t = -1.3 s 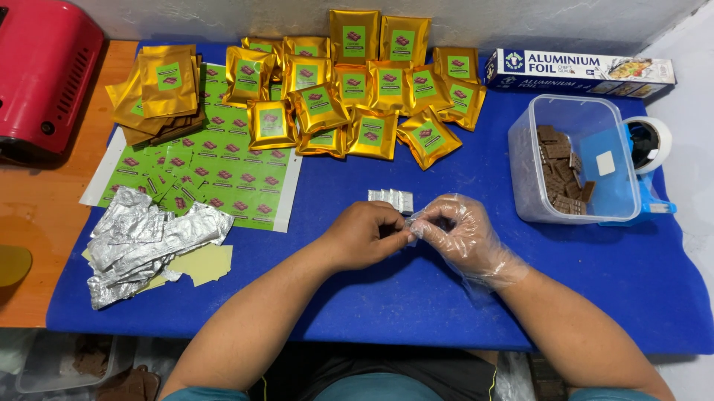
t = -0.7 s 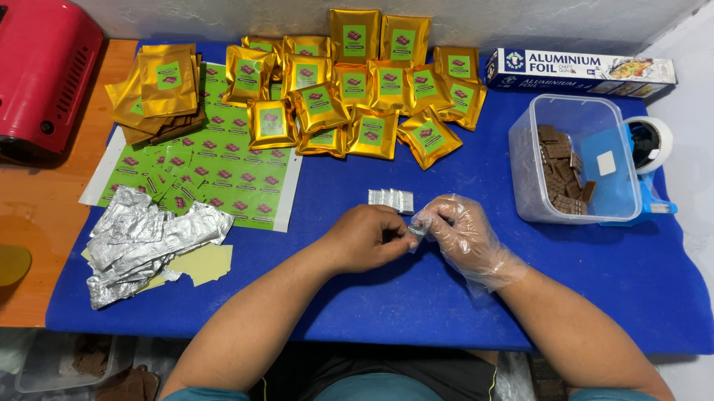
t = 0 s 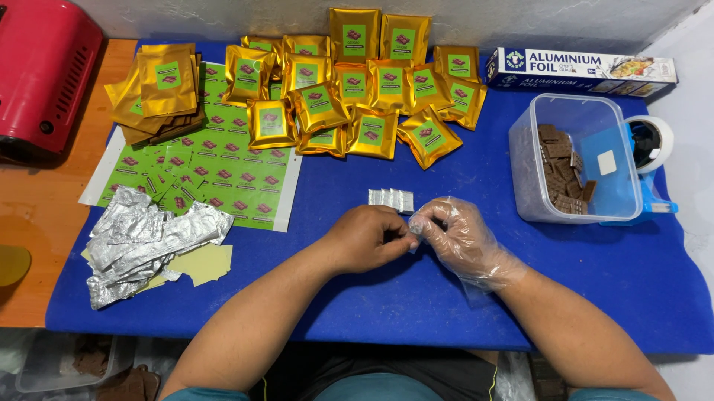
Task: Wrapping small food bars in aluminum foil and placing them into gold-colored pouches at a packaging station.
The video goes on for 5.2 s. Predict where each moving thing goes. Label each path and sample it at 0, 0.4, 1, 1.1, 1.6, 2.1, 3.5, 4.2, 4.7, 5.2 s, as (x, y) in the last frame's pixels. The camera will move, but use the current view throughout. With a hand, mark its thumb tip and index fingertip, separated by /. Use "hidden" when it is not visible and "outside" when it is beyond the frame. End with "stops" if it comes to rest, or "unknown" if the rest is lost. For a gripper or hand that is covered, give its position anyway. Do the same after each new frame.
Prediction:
small foil-wrapped chocolate bar: (413, 236) (408, 231) (409, 229) (409, 229) (410, 228) (410, 226) stops
left hand: (411, 240)/(403, 243) (409, 231)/(396, 239) (407, 229)/(397, 236) (408, 227)/(398, 237) (407, 226)/(398, 232) (407, 225)/(400, 231) (411, 225)/(402, 227) (402, 209)/(400, 205) (408, 213)/(405, 209) (407, 209)/(405, 209)
right hand: (411, 216)/(415, 231) (411, 224)/(406, 213) (409, 226)/(403, 211) (409, 226)/(404, 211) (409, 226)/(410, 210) (407, 225)/(412, 215) (408, 231)/(412, 221) (408, 221)/(416, 226) stops

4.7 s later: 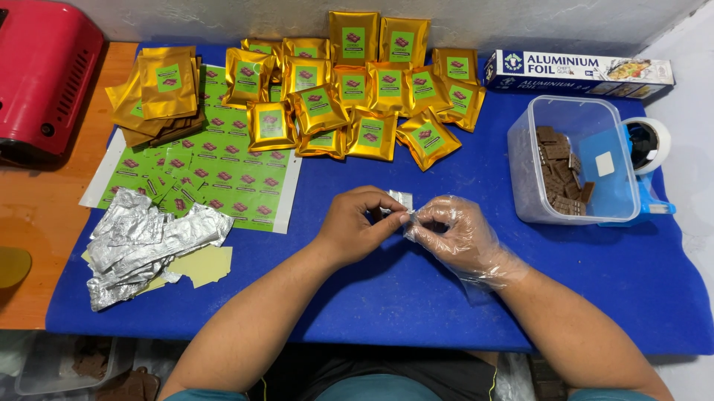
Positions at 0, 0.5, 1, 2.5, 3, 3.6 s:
left hand: (407, 214)/(404, 210) (406, 210)/(404, 210) (402, 208)/(403, 208) (409, 242)/(405, 239) (410, 237)/(402, 243) (404, 227)/(397, 237)
right hand: (406, 227)/(414, 230) (405, 223)/(412, 227) (408, 217)/(414, 225) (404, 226)/(413, 235) (402, 226)/(411, 231) (407, 228)/(405, 214)

